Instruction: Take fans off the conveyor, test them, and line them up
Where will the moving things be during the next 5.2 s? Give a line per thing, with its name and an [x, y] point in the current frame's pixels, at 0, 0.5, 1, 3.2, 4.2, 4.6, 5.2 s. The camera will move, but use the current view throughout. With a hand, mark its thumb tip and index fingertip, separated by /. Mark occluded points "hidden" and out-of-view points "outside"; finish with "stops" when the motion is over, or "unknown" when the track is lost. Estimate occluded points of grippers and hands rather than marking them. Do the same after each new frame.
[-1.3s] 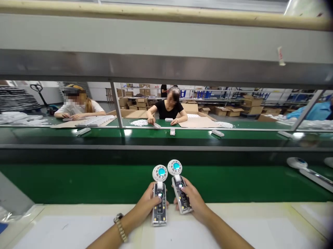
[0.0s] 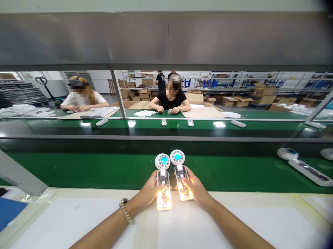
white handheld fan: [163, 183] [164, 183] [164, 183] outside hidden hidden hidden
white handheld fan: [182, 176] [182, 177] [182, 177] outside hidden hidden hidden
white handheld fan: [304, 168] [304, 168] [304, 168] [304, 168] [209, 172] [182, 187] [159, 199]
white handheld fan: [328, 155] [328, 155] [328, 155] [328, 155] [328, 155] [328, 155] [247, 159]
left hand: [168, 184]/[166, 175] [168, 185]/[166, 175] [168, 187]/[166, 174] [32, 216]/[28, 203] [161, 181]/[166, 178] [164, 180]/[158, 176] [163, 184]/[159, 176]
right hand: [181, 175]/[180, 166] [181, 175]/[180, 167] [181, 176]/[181, 166] [28, 243]/[58, 213] [194, 177]/[198, 167] [235, 159]/[238, 151] [226, 156]/[225, 160]

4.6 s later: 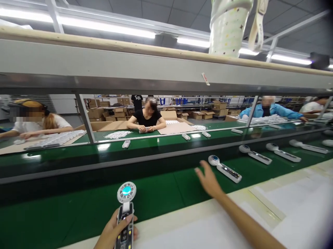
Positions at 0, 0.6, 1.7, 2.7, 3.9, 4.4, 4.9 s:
white handheld fan: [125, 217] [117, 229] [114, 226] [112, 229] [113, 236] stops
white handheld fan: [225, 169] [188, 173] [126, 216] [120, 222] [127, 230] [128, 228] [123, 229]
left hand: [134, 213]/[130, 209] [132, 218]/[130, 209] [129, 227]/[128, 214] [130, 227]/[130, 213] [131, 233]/[131, 215] [131, 233]/[131, 214] [132, 237]/[131, 216]
right hand: [200, 170]/[202, 162] [194, 169]/[194, 173] [149, 211]/[152, 202] [149, 213]/[150, 200] [150, 214]/[151, 201] [149, 215]/[152, 200] [150, 221]/[150, 201]

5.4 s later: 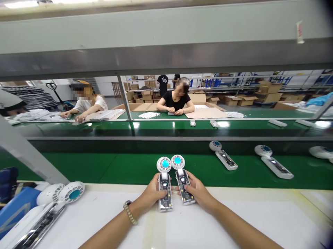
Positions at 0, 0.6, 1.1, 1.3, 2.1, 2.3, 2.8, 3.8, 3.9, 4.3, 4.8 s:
white handheld fan: [165, 184] [166, 185] [166, 184] [166, 184] [158, 202] [140, 203] [79, 199] stops
white handheld fan: [183, 180] [182, 181] [183, 181] [184, 181] [194, 199] [155, 205] [132, 213] [79, 230] stops
white handheld fan: [223, 156] [223, 156] [223, 156] [223, 156] [223, 156] [223, 156] [223, 156] [182, 184] [155, 182] [145, 181] [159, 180]
white handheld fan: [274, 163] [274, 163] [274, 163] [274, 163] [274, 163] [274, 163] [274, 163] [227, 162] [223, 170] [187, 187] [177, 179]
left hand: [171, 190]/[168, 176] [171, 193]/[168, 177] [169, 190]/[167, 176] [169, 189]/[167, 176] [162, 174]/[168, 183] [146, 187]/[143, 181] [117, 180]/[115, 172] [174, 176]/[169, 169] [154, 172]/[152, 164] [156, 172]/[153, 165] [167, 186]/[165, 174]
right hand: [184, 184]/[183, 170] [185, 184]/[184, 171] [185, 184]/[183, 171] [185, 184]/[184, 171] [192, 166]/[183, 181] [162, 175]/[156, 180] [143, 187]/[147, 168] [209, 158]/[207, 158] [204, 162]/[203, 162] [177, 179]/[179, 168] [179, 181]/[178, 168]

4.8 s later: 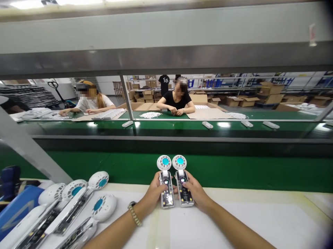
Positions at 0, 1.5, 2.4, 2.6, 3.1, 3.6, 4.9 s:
white handheld fan: [166, 182] [167, 182] [168, 182] [168, 182] [167, 182] [165, 195] [59, 240]
white handheld fan: [183, 181] [183, 181] [183, 181] [183, 181] [183, 182] [187, 197] outside
left hand: [170, 187]/[168, 175] [172, 187]/[170, 175] [174, 190]/[170, 176] [174, 190]/[170, 176] [174, 190]/[170, 176] [168, 180]/[174, 184] [116, 220]/[113, 199]
right hand: [181, 183]/[180, 170] [180, 183]/[179, 172] [181, 187]/[179, 171] [181, 187]/[180, 171] [181, 188]/[179, 171] [193, 174]/[184, 180] outside/[155, 205]

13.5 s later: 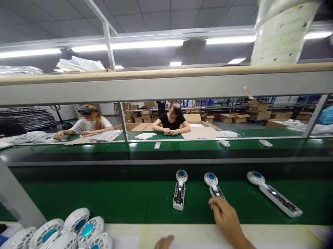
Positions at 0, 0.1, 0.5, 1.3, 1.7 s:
white handheld fan: [180, 190] [180, 190] [176, 191] [172, 219] [173, 219]
white handheld fan: [216, 192] [215, 193] [204, 191] [191, 220] [192, 218]
right hand: [215, 197]/[211, 197] [216, 191]/[214, 191] [202, 197]/[205, 195] [191, 222]/[191, 206] [193, 220]/[192, 204]

